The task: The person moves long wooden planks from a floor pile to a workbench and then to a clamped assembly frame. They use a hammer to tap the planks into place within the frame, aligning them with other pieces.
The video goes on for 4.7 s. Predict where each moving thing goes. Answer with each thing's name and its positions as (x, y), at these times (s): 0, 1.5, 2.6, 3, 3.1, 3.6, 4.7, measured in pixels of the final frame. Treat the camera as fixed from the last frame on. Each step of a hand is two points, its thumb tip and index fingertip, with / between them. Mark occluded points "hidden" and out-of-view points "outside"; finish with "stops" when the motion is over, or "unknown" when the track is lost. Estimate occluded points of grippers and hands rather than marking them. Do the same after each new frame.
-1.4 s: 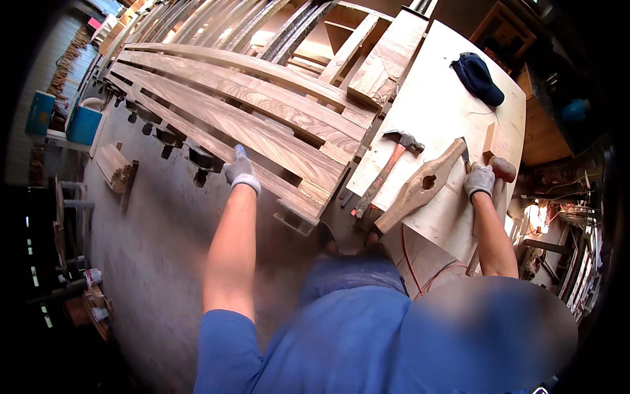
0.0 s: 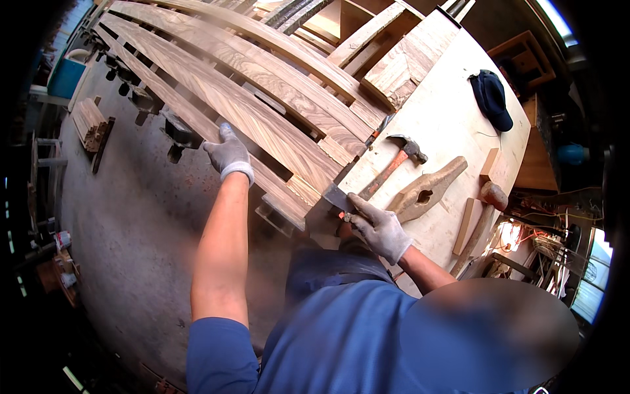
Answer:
metal putty knife: (344, 204) (324, 190) (411, 126) (400, 124) (399, 124) (417, 123) (421, 129)
right hand: (354, 219)/(353, 199) (334, 206)/(334, 184) (416, 138)/(415, 129) (418, 140)/(408, 125) (417, 143)/(408, 128) (418, 132)/(414, 128) (433, 143)/(427, 132)

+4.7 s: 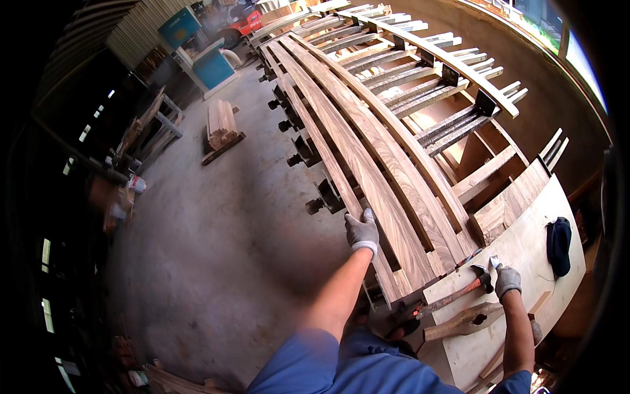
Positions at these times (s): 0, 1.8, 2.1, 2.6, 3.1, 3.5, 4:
metal putty knife: (496, 265) (432, 304) (431, 311) (430, 316) (422, 319) (425, 319) (429, 320)
right hand: (501, 278)/(500, 269) (429, 308)/(426, 306) (423, 309)/(424, 314) (436, 300)/(429, 319) (419, 316)/(415, 312) (420, 316)/(420, 321) (428, 307)/(424, 322)

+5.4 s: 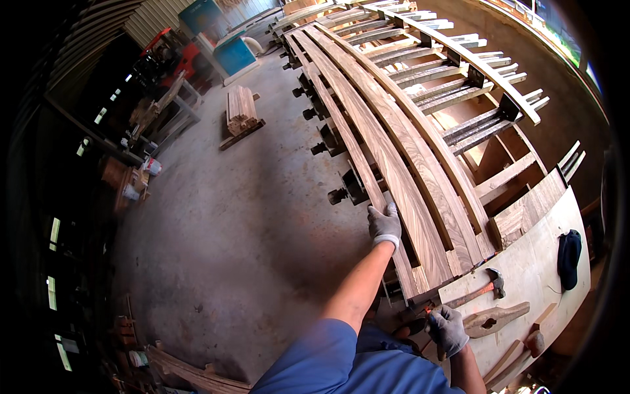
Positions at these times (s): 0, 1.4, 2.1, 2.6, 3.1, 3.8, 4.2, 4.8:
metal putty knife: (438, 318) (434, 317) (443, 320) (441, 336) (433, 324) stops
right hand: (434, 311)/(433, 320) (432, 312)/(427, 313) (455, 295)/(441, 312) (454, 311)/(440, 321) (428, 334)/(423, 332) (426, 335)/(420, 331) stops

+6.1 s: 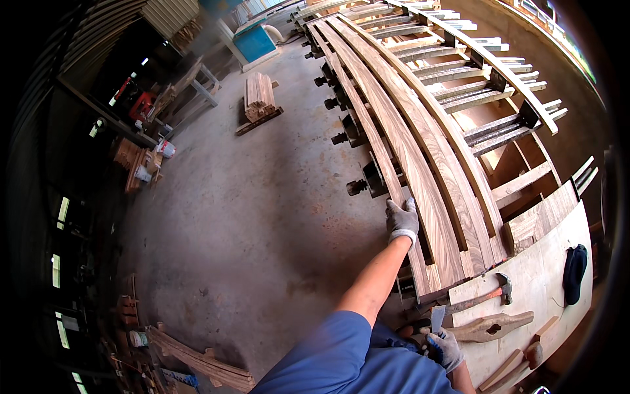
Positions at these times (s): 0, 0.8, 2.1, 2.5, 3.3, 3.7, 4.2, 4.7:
metal putty knife: (436, 325) (436, 325) (437, 324) (438, 324) (439, 311) (423, 310) (423, 309) (423, 302)
right hand: (431, 335)/(424, 332) (429, 335)/(423, 331) (430, 334)/(425, 330) (430, 334)/(426, 327) (440, 318)/(433, 323) (425, 315)/(419, 324) (425, 314)/(419, 323) (427, 308)/(420, 317)

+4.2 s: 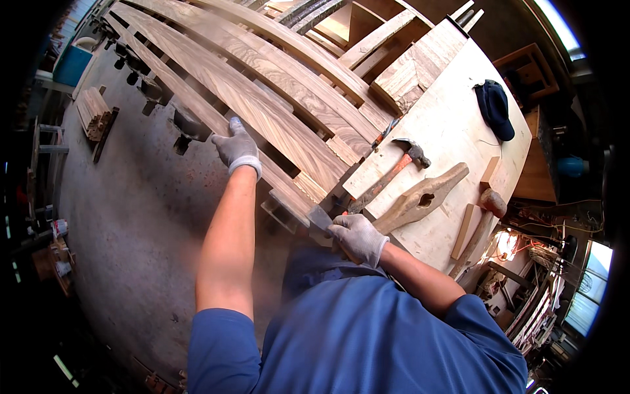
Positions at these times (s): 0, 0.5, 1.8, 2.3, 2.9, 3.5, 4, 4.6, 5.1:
metal putty knife: (326, 224) (321, 217) (413, 136) (406, 128) (415, 130) (338, 207) (336, 209) (323, 199) (312, 186)
right hand: (331, 228)/(332, 239) (328, 221)/(328, 233) (421, 152)/(419, 136) (412, 137)/(407, 131) (417, 151)/(417, 133) (350, 229)/(340, 212) (352, 232)/(339, 212) (331, 227)/(326, 206) (321, 213)/(316, 189)

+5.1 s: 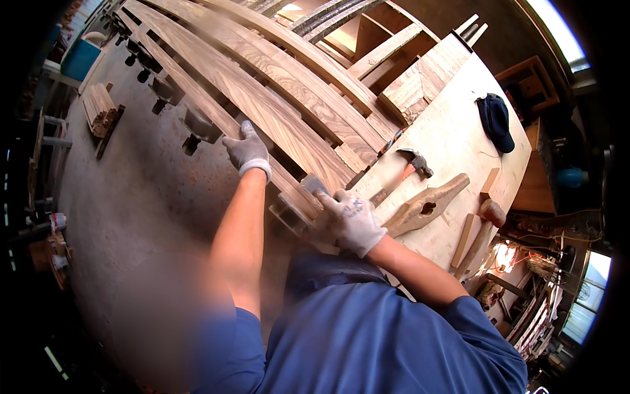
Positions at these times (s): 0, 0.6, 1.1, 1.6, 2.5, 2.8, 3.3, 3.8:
metal putty knife: (320, 191) (352, 204) (350, 204) (334, 189) (346, 200) (335, 166) (359, 192) (357, 186)
right hand: (328, 218)/(323, 194) (363, 223)/(353, 207) (360, 235)/(354, 208) (346, 212)/(337, 191) (355, 227)/(348, 203) (347, 194)/(337, 174) (369, 213)/(361, 198) (368, 206)/(358, 190)

